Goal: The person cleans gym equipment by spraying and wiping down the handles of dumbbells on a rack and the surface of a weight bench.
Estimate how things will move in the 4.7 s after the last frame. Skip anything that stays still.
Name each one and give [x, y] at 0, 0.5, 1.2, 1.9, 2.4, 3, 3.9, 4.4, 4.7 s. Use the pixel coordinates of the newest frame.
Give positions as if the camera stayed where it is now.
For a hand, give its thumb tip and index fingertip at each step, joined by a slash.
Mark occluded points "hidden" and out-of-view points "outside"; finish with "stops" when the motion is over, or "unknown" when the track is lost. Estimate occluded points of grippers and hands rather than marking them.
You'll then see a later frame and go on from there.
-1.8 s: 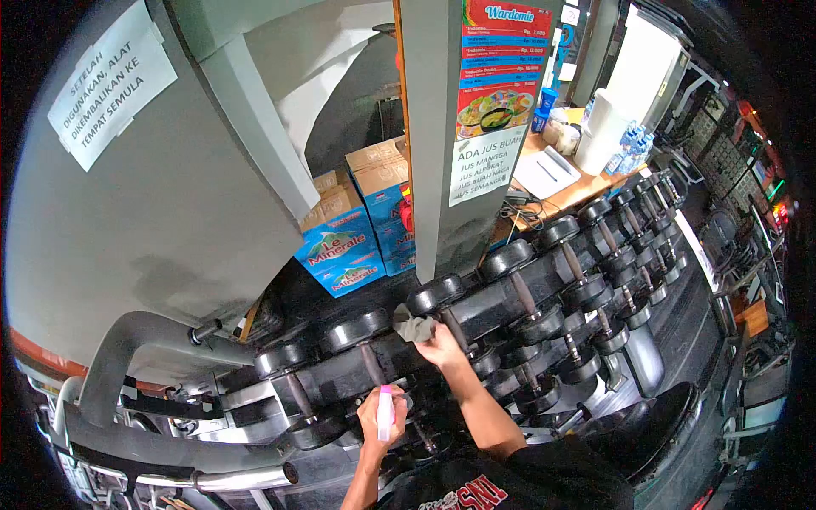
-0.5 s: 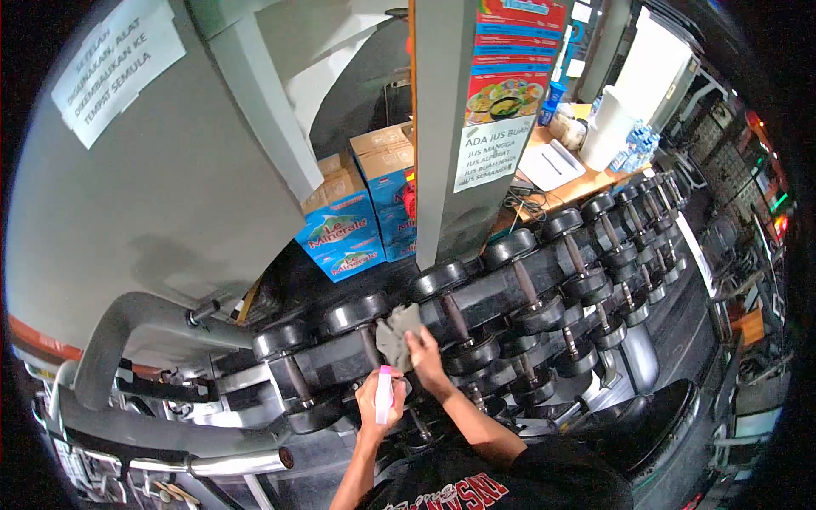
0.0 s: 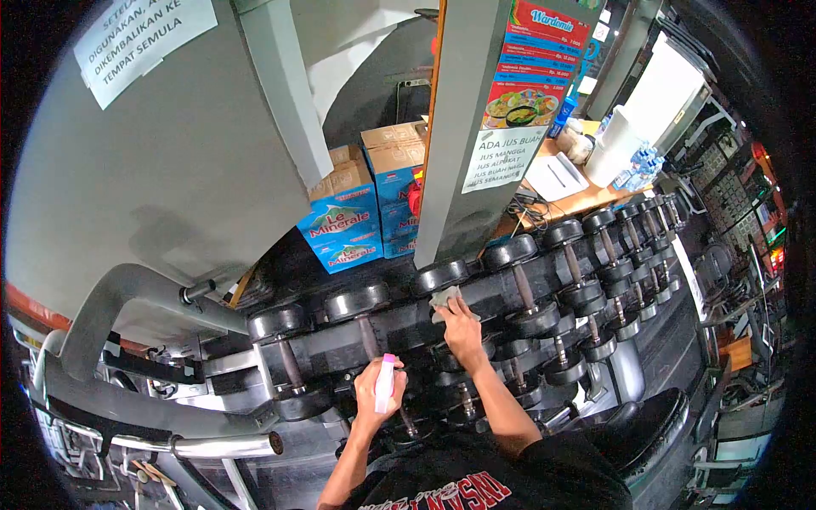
grey cleaning cloth: [444, 301] [444, 339] [452, 331] [485, 328] [456, 346] [428, 356] [451, 344] [425, 356] [466, 341]
right hand: [452, 317]/[440, 305] [460, 333]/[446, 328] [460, 328]/[449, 324] [484, 323]/[478, 321] [473, 337]/[462, 337] [444, 348]/[435, 348] [457, 335]/[447, 337] [440, 349]/[427, 351] [481, 334]/[468, 333]

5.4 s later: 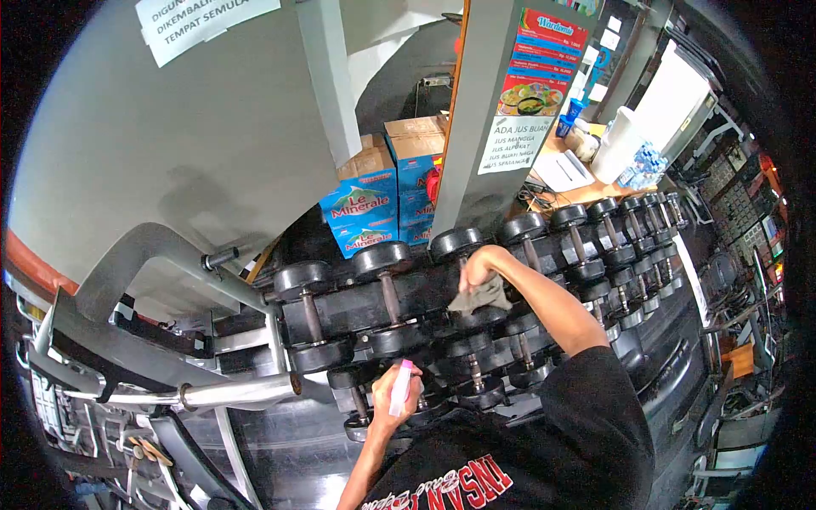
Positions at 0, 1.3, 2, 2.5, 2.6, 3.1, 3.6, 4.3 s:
spray bottle with pink nozzle: [402, 388] [412, 393] [410, 390] [403, 397] [402, 397] [385, 395] [406, 393] [409, 387]
grey cleaning cloth: [479, 298] [500, 295] [469, 305] [453, 319] [453, 318] [468, 308] [485, 337] [478, 331]
left hand: [416, 375]/[416, 370] [430, 387]/[431, 384] [430, 387]/[430, 385] [423, 393]/[423, 390] [422, 394]/[422, 392] [405, 387]/[405, 385] [425, 386]/[427, 384] [428, 384]/[430, 382]
right hand: [478, 281]/[462, 290] [504, 299]/[503, 296] [453, 322]/[453, 315] [448, 346]/[449, 334] [446, 345]/[447, 334] [470, 326]/[464, 316] [494, 326]/[487, 321] [477, 345]/[479, 331]

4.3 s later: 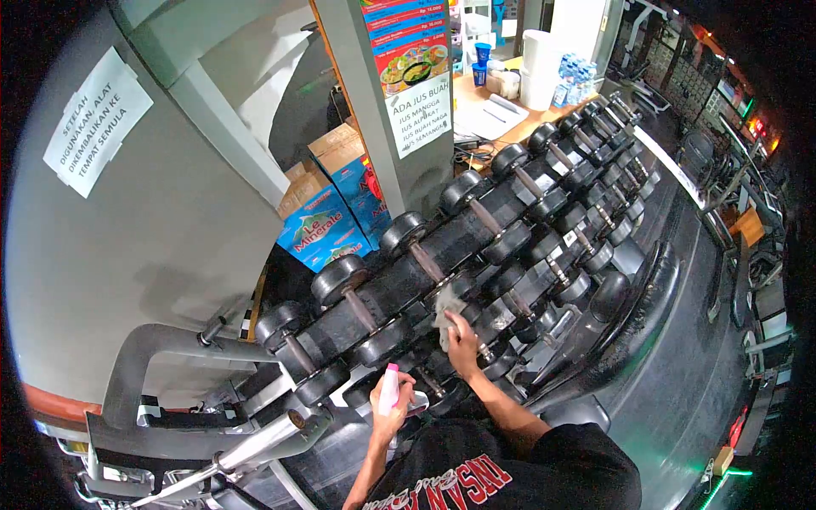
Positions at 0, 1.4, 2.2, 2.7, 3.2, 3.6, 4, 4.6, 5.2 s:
spray bottle with pink nozzle: [391, 390] [398, 394] [411, 408] [391, 462] [423, 461] [434, 431] [437, 408] [427, 406] [426, 414]
grey cleaning cloth: [447, 311] [449, 275] [431, 290] [448, 388] [472, 415] [475, 383] [482, 307] [459, 315] [438, 323]
left hand: [409, 381]/[410, 379] [415, 385]/[415, 382] [425, 397]/[426, 396] [400, 454]/[399, 451] [437, 456]/[434, 453] [445, 425]/[443, 422] [449, 401]/[447, 398] [440, 400]/[437, 397] [438, 406]/[436, 405]
right hand: [452, 325]/[448, 310] [456, 281]/[456, 268] [436, 306]/[429, 295] [459, 373]/[447, 372] [490, 407]/[472, 404] [489, 375]/[476, 374] [473, 314]/[483, 305] [486, 290]/[477, 299] [437, 335]/[432, 327]

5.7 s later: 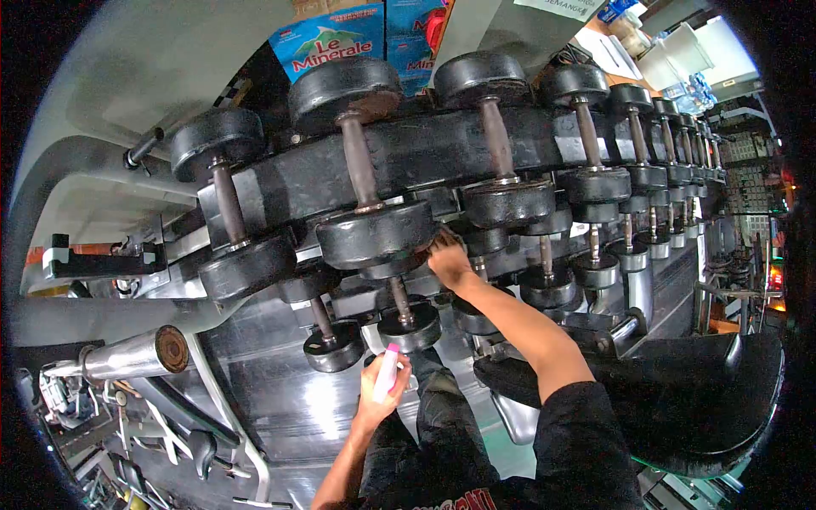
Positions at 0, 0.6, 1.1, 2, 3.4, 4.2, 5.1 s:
spray bottle with pink nozzle: [386, 372] [394, 365] [407, 356] [404, 364] [401, 386] [401, 388] [412, 387]
grey cleaning cloth: [441, 237] hidden hidden hidden [466, 240] [500, 255] [509, 270]
left hand: [407, 365]/[406, 360] [415, 359]/[413, 354] [423, 351]/[423, 343] [421, 358]/[420, 351] [419, 382]/[418, 376] [420, 384]/[418, 378] [431, 384]/[430, 378]
right hand: [435, 256]/[429, 246] [479, 201]/[485, 196] [474, 210]/[481, 206] [482, 201]/[491, 200] [480, 253]/[480, 227] [511, 240]/[503, 237] [523, 271]/[509, 263]

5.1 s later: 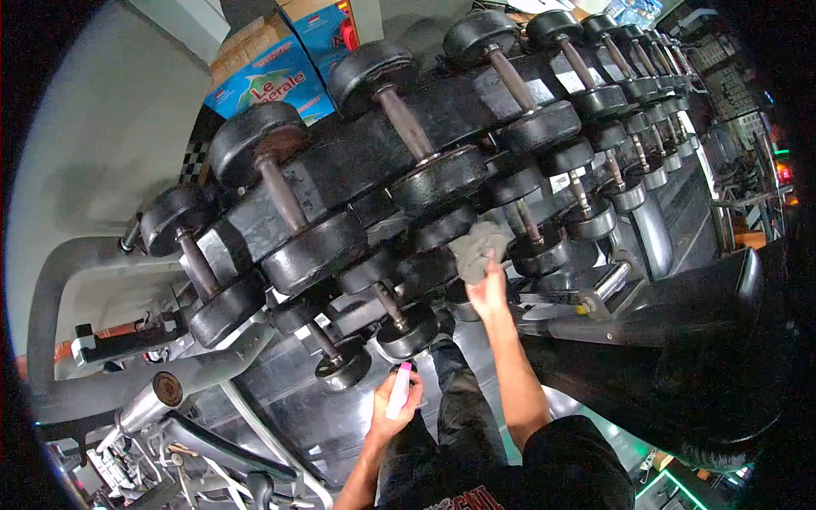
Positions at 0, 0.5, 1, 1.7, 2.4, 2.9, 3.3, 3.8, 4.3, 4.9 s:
spray bottle with pink nozzle: [399, 390] [405, 389] [387, 395] [366, 406] [365, 406] [365, 405] [366, 406] [363, 409] [366, 410] [368, 414]
grey cleaning cloth: [479, 249] [449, 267] [460, 255] [434, 293] [482, 270] [456, 292] [433, 295] [499, 278] [442, 341] [455, 318]
left hand: [419, 383]/[416, 378] [424, 384]/[421, 379] [405, 388]/[401, 383] [385, 395]/[382, 390] [382, 396]/[380, 392] [384, 398]/[380, 391] [385, 399]/[382, 393] [382, 402]/[380, 396] [386, 407]/[384, 399] [386, 409]/[384, 400]
right hand: [493, 246]/[478, 241] [456, 278]/[450, 260] [469, 269]/[472, 251] [434, 294]/[435, 287] [481, 269]/[485, 265] [456, 294]/[463, 295] [442, 297]/[443, 293] [495, 285]/[507, 277] [451, 341]/[451, 330] [470, 307]/[461, 296]

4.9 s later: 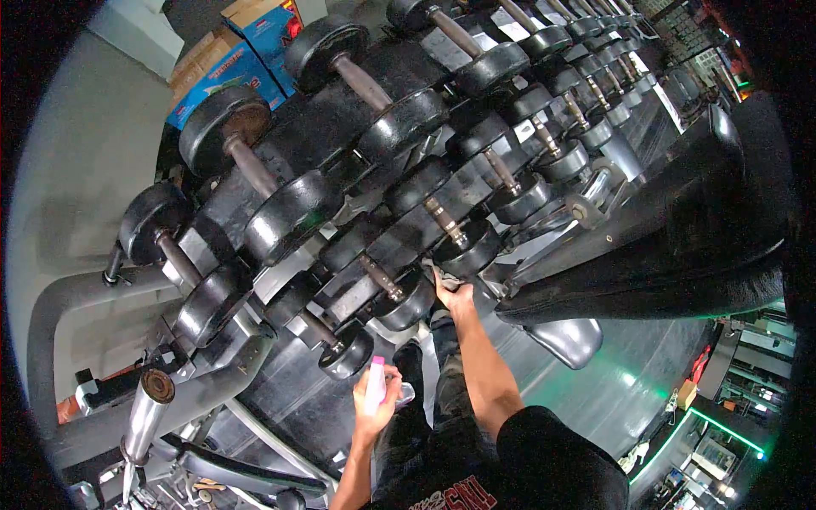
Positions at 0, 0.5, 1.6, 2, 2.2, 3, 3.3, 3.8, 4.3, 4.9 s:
spray bottle with pink nozzle: [379, 386] [385, 384] [394, 389] [401, 395] [402, 402] [469, 489] [544, 495] outside outside [674, 471]
grey cleaning cloth: [449, 280] [500, 225] [440, 292] [482, 240] [482, 234] [535, 397] [611, 408] [650, 435] [663, 436] [700, 350]
left hand: [397, 376]/[393, 367] [404, 375]/[400, 368] [415, 380]/[411, 373] [420, 386]/[420, 381] [423, 393]/[423, 388] [498, 482]/[474, 472] [564, 486]/[551, 484] outside outside [694, 449]/[690, 452]
right hand: [461, 267]/[450, 258] [497, 230]/[500, 217] [454, 295]/[454, 292] [482, 261]/[484, 241] [478, 254]/[482, 235] [563, 374]/[532, 374] [639, 387]/[613, 390] [670, 419]/[667, 417] [682, 424]/[680, 419] [717, 340]/[709, 325]

